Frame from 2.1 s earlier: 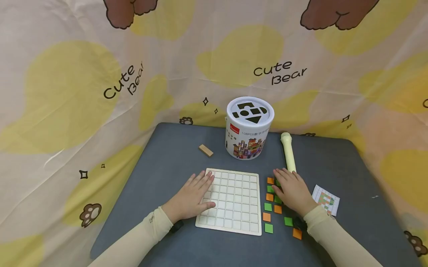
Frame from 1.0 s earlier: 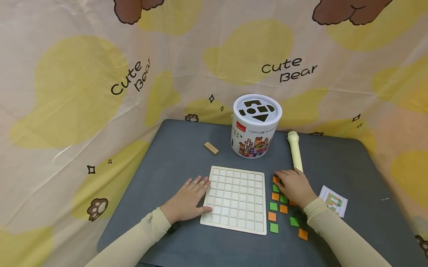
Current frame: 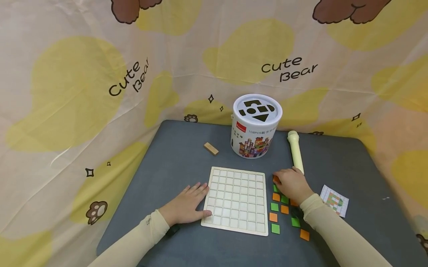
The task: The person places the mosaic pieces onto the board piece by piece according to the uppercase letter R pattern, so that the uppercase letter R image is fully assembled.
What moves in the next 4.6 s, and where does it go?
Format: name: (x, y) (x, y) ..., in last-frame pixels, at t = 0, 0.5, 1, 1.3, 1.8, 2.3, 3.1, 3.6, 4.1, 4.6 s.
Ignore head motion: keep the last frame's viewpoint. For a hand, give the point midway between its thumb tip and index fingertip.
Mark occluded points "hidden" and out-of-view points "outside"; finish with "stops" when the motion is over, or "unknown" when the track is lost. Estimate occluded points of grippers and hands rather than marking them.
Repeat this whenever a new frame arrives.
orange square tile: (276, 179) (267, 177) (245, 177) (234, 180) (230, 181) stops
right hand: (273, 181) (263, 178) (240, 178) (229, 180) (224, 181) (225, 180) (261, 176) (281, 178) stops

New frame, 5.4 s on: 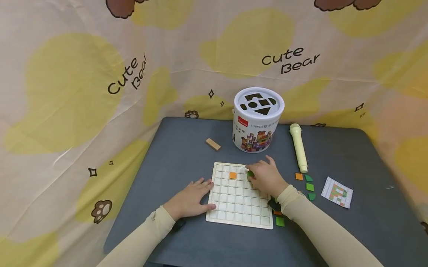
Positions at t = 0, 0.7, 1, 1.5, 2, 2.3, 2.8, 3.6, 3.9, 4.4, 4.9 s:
light green square tile: (250, 174) (240, 176) stops
orange square tile: (299, 177) (299, 177) (299, 177) (299, 177) (299, 177) (298, 176) (297, 176) (298, 176) (296, 175) (278, 173) (258, 173)
right hand: (245, 174) (235, 177) (235, 177) (241, 173) (261, 171) (276, 171) (290, 173) (293, 174) (291, 173) (273, 170) (252, 171)

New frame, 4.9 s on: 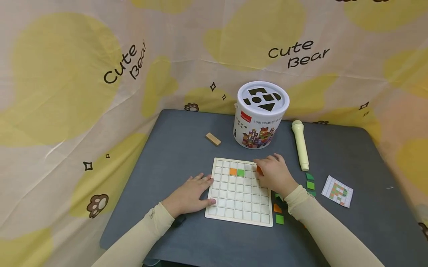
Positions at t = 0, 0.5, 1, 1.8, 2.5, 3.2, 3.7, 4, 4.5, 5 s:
orange square tile: (259, 170) (248, 172) stops
dark green quarter-circle tile: (310, 177) (310, 177) (310, 177) (310, 177) (311, 176) (312, 176) (313, 176) (312, 176) (294, 175) (263, 175)
right hand: (252, 168) (242, 172) (241, 172) (255, 172) (286, 173) (305, 178) (306, 178) (306, 179) (288, 178) (258, 178)

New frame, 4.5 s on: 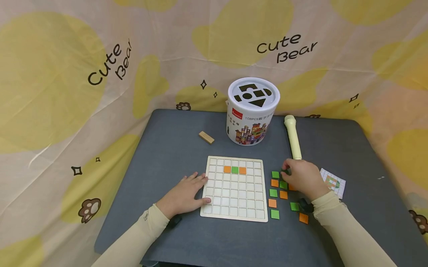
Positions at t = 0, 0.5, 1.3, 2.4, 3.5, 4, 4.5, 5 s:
dark green quarter-circle tile: (288, 171) (256, 172) (250, 171) stops
light green square tile: (303, 180) (303, 180) (303, 180) hidden (300, 178) (265, 174) (235, 177) (228, 177)
right hand: (281, 174) (252, 175) (245, 174) (275, 172) (294, 178) (259, 176) (232, 180) (224, 180)

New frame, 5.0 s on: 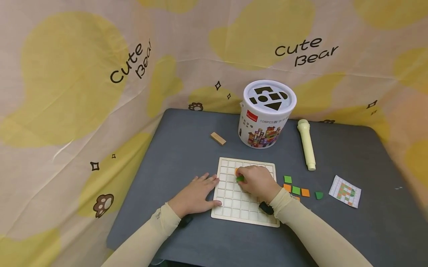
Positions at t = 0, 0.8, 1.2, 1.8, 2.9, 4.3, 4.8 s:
orange square tile: (287, 188) (287, 188) (287, 188) hidden (274, 187) (238, 187) (238, 186)
right hand: (235, 181) (234, 181) (234, 181) (269, 184) (270, 189) (234, 188) (243, 184)

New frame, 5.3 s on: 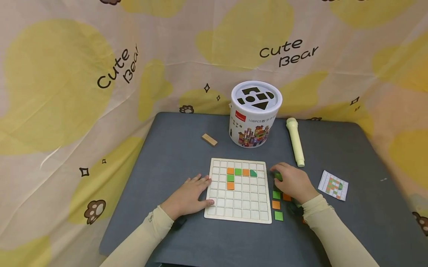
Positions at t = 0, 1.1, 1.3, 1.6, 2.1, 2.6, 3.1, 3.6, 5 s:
light green square tile: (278, 176) (274, 176) (268, 178) (257, 180) (244, 185) (239, 187) stops
right hand: (270, 176) (272, 178) (265, 179) (254, 182) (241, 187) (236, 190) (235, 192) (237, 192) (291, 192)

